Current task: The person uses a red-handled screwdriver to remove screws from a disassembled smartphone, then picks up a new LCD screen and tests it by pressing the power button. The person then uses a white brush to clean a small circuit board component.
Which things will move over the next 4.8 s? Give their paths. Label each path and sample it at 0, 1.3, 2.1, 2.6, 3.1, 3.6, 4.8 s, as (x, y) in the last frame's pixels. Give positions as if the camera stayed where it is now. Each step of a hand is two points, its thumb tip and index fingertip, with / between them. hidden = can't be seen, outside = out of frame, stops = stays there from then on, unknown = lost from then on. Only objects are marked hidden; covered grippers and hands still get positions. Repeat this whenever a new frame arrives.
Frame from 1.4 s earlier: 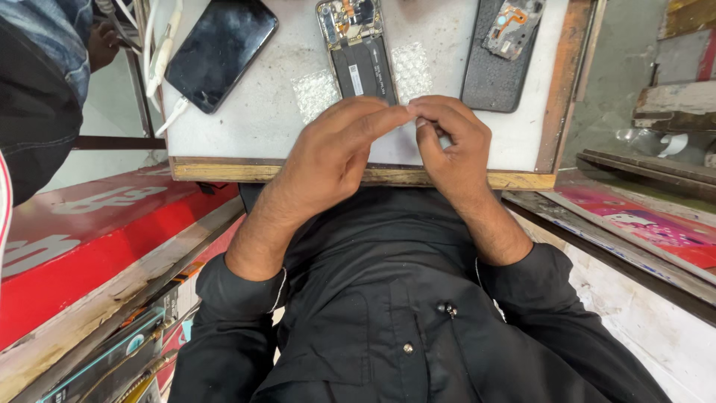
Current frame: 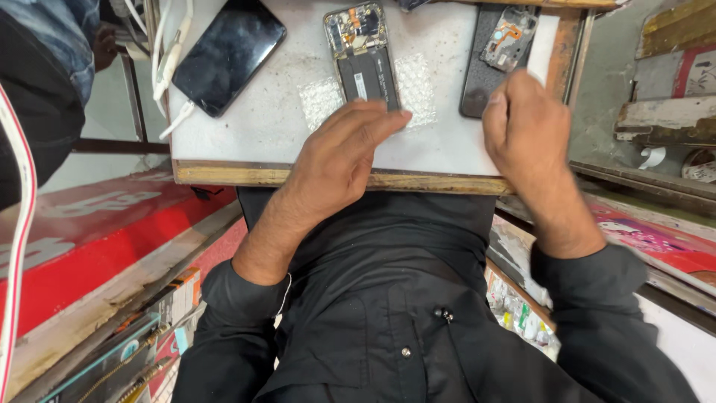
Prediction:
red-handled screwdriver: hidden (385, 139) (329, 116) (367, 105) hidden hidden hidden
left hand: (378, 134)/(411, 106) (404, 144)/(386, 110) (349, 114)/(317, 81) (389, 107)/(367, 71) (400, 125)/(421, 99) (402, 112)/(418, 83) (397, 127)/(421, 99)
right hand: (494, 94)/(502, 102) (402, 148)/(409, 141) (397, 143)/(396, 125) (401, 140)/(399, 123) (406, 140)/(403, 127) (521, 88)/(524, 79) (409, 147)/(412, 142)

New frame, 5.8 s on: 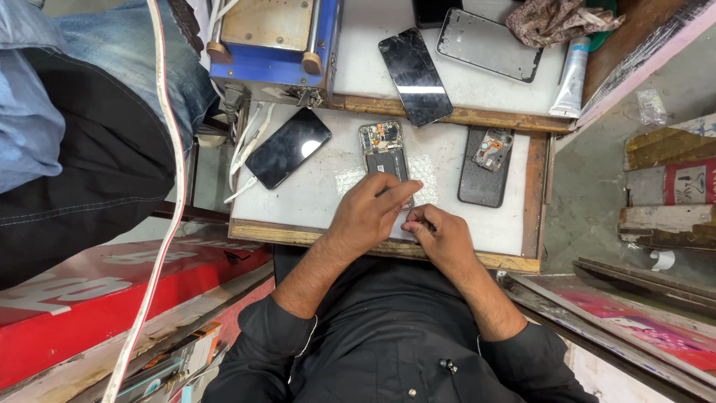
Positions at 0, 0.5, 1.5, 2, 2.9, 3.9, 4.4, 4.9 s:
red-handled screwdriver: hidden (392, 205) (397, 207) (391, 203) (385, 194) (360, 186) hidden hidden
left hand: (404, 200)/(420, 179) (403, 208)/(393, 180) (410, 211)/(400, 186) (408, 209)/(390, 180) (402, 198)/(380, 171) (378, 188)/(356, 166) (389, 196)/(396, 174) (381, 195)/(397, 175)
right hand: (406, 224)/(412, 218) (408, 222)/(414, 217) (408, 219)/(413, 211) (409, 218)/(415, 212) (407, 218)/(423, 194) (421, 202)/(422, 195) (422, 202)/(423, 196) (462, 192)/(462, 185)

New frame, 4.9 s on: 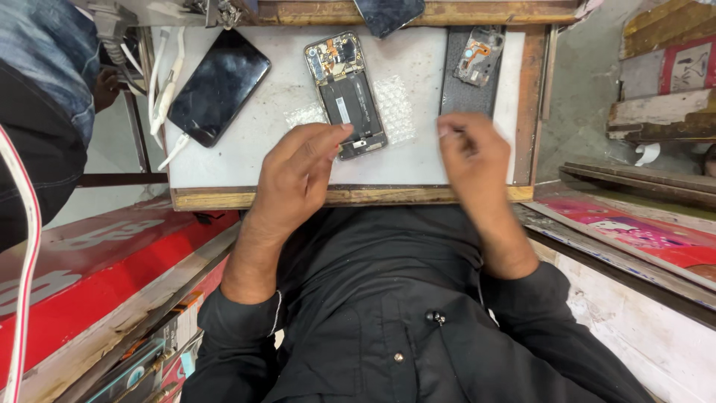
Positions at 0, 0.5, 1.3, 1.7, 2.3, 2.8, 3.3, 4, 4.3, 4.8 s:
red-handled screwdriver: hidden hidden hidden hidden hidden hidden hidden (348, 173) (352, 169) (350, 158)
left hand: (334, 150)/(350, 121) (335, 162)/(356, 131) (329, 158)/(322, 127) (330, 162)/(332, 133) (327, 165)/(342, 135) (333, 164)/(345, 141) (322, 173)/(336, 144) (366, 177)/(342, 144) (371, 171)/(346, 140) (369, 156)/(343, 133)
right hand: (443, 128)/(443, 119) (471, 98)/(479, 91) (495, 95)/(492, 111) (389, 165)/(414, 165) (400, 159)/(404, 153) (394, 165)/(397, 158) (383, 180)/(387, 177) (378, 178)/(383, 168) (379, 174)/(385, 165) (385, 174)/(396, 143)

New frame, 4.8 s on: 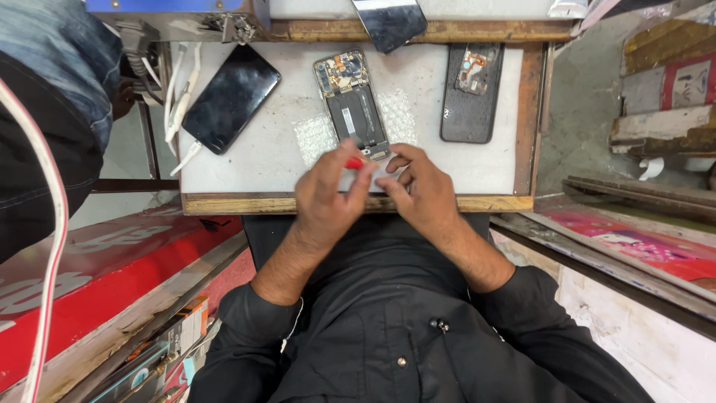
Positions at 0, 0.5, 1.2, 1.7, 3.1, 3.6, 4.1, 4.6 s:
red-handled screwdriver: (355, 163) (373, 136) hidden hidden hidden hidden hidden (289, 103)
left hand: (373, 162)/(348, 140) (398, 138)/(379, 105) (407, 145)/(421, 113) (398, 137)/(411, 109) (398, 147)/(409, 123) (392, 147)/(409, 123) (398, 153)/(407, 127) (298, 118)/(278, 83)
right hand: (388, 181)/(398, 151) (424, 163)/(429, 147) (420, 160)/(426, 143) (399, 168)/(415, 131) (394, 171)/(409, 135) (392, 172)/(407, 136) (392, 171)/(406, 139) (397, 168)/(407, 132)

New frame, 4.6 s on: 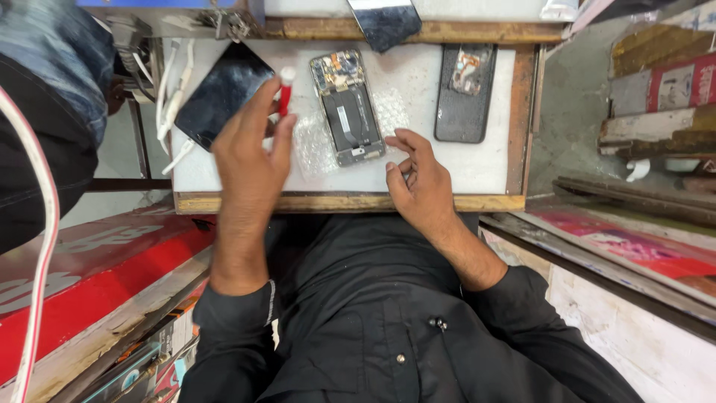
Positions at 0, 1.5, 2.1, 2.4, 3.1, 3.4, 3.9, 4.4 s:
disassembled smartphone with new LCD: (348, 107) (355, 143) (350, 132) (346, 135) (365, 105) (358, 104) stops
red-handled screwdriver: (284, 101) (248, 144) stops
bubble wrap sheet: (390, 111) (394, 104) (400, 102) (398, 101) (376, 144) hidden hidden hidden
left hand: (294, 116)/(274, 81) (343, 179)/(350, 118) (334, 177)/(320, 112) (336, 178)/(326, 120) (345, 137)/(338, 117) (341, 125)/(351, 107) (346, 127)/(355, 111) (342, 131)/(351, 111)
right hand: (393, 167)/(403, 131) (429, 165)/(429, 150) (418, 166)/(419, 143) (417, 165)/(419, 145) (416, 160)/(412, 146) (390, 122)/(374, 110) (393, 124)/(379, 121) (392, 123)/(380, 126)

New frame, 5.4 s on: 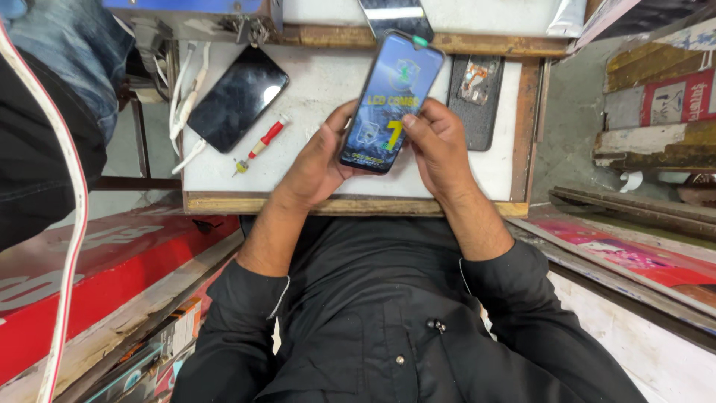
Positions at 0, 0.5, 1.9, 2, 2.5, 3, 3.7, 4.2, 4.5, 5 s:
disassembled smartphone with new LCD: (392, 103) (349, 108) (365, 122) (363, 118) (365, 125) (354, 112) (342, 110) stops
left hand: (321, 126)/(369, 104) (301, 112)/(367, 109) (318, 116)/(384, 127) (315, 118)/(382, 122) (319, 123)/(382, 130) (305, 118)/(372, 119) (292, 116)/(364, 115) (299, 119)/(369, 126) (293, 117)/(368, 125) (295, 110)/(362, 112)
right hand: (406, 120)/(397, 114) (354, 179)/(350, 157) (408, 105)/(405, 69) (395, 119)/(412, 60) (445, 76)/(465, 32) (350, 163)/(385, 87) (336, 184)/(380, 113) (334, 181)/(386, 99) (335, 184)/(385, 101) (365, 166)/(381, 116)

